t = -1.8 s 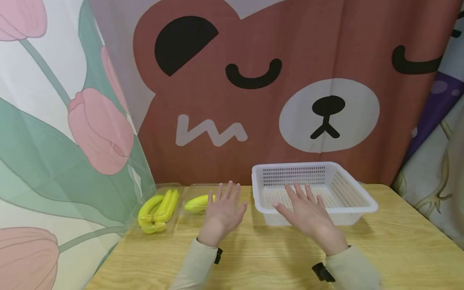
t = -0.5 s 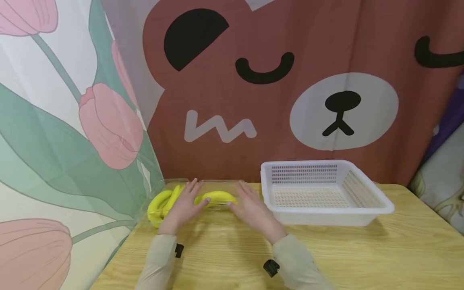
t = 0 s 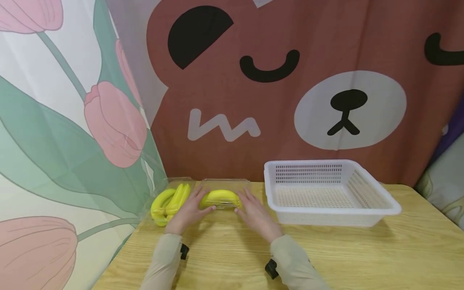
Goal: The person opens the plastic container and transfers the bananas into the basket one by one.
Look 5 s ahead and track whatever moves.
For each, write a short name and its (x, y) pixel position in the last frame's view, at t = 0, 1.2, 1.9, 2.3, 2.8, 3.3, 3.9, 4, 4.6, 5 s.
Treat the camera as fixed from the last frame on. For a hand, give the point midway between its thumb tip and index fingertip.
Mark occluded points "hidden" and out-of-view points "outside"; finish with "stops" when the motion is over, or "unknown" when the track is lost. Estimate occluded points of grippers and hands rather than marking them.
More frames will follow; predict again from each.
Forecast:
yellow banana bunch: (222, 197) (224, 207) (225, 206) (224, 206) (224, 206) (228, 205) stops
left hand: (214, 198) (213, 213) (213, 207) (210, 207) (211, 209) (205, 202) (206, 199) (209, 200) (216, 206) (215, 206)
right hand: (237, 201) (245, 213) (244, 211) (242, 209) (244, 205) (245, 200) (246, 191) (247, 192) (250, 198) (251, 186)

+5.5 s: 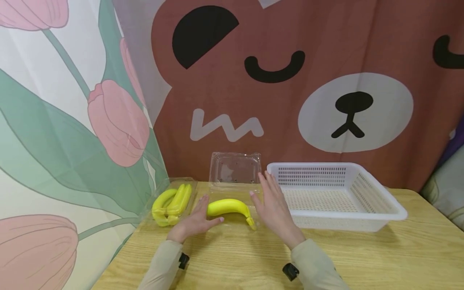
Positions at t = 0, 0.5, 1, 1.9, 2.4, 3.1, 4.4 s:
yellow banana bunch: (231, 206) (231, 206) (230, 205) (230, 205) (230, 203) (231, 196) (231, 179)
right hand: (257, 182) (240, 197) (234, 205) (234, 205) (235, 205) (240, 197) (242, 182)

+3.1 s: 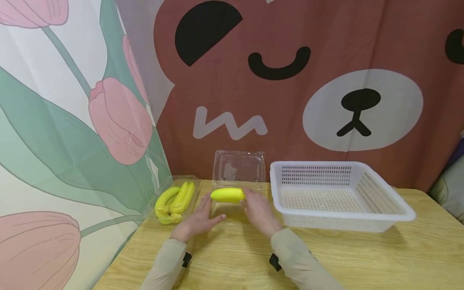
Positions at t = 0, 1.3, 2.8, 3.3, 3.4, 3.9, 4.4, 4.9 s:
yellow banana bunch: (234, 195) (235, 179) (281, 167) (302, 167) (306, 168) (325, 167) (340, 174) (329, 183)
right hand: (243, 196) (245, 181) (292, 171) (314, 172) (318, 172) (337, 172) (353, 179) (342, 185)

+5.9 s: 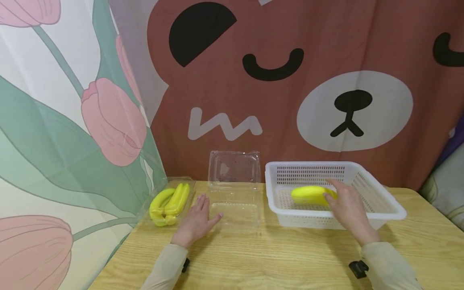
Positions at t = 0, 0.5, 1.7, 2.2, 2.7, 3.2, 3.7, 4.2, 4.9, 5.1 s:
right hand: (328, 188) (327, 189) (322, 187) (304, 184) (275, 186) (244, 189) (230, 193) (224, 196) (190, 203) (186, 210)

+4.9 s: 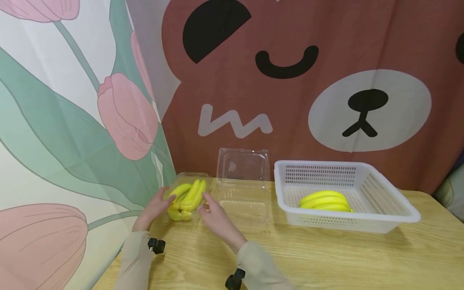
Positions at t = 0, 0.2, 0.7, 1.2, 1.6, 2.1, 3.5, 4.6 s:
clear plastic box of bananas: (187, 198) (186, 198) (186, 198) (185, 199) (184, 193) (190, 181) (209, 169) (231, 169)
left hand: (173, 191) (169, 192) (166, 193) (164, 193) (162, 188) (168, 179) (189, 170) (213, 172)
right hand: (200, 199) (196, 205) (190, 211) (192, 214) (191, 208) (199, 193) (226, 173) (251, 175)

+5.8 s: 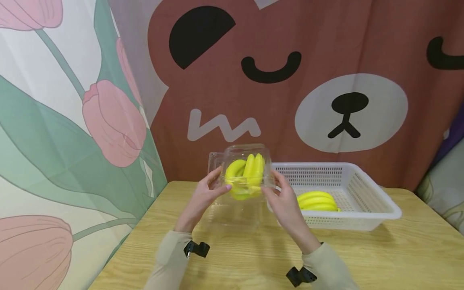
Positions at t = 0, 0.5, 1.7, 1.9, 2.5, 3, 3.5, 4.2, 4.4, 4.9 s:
clear plastic box of bananas: (246, 173) (259, 173) (293, 173) (293, 173) (292, 178) (293, 184) (296, 194) (304, 222) (306, 231) (314, 255)
left hand: (228, 176) (241, 175) (276, 176) (275, 175) (274, 180) (274, 185) (270, 188) (274, 212) (277, 218) (287, 243)
right hand: (268, 178) (282, 176) (324, 175) (324, 175) (325, 174) (325, 175) (329, 185) (337, 209) (340, 219) (351, 245)

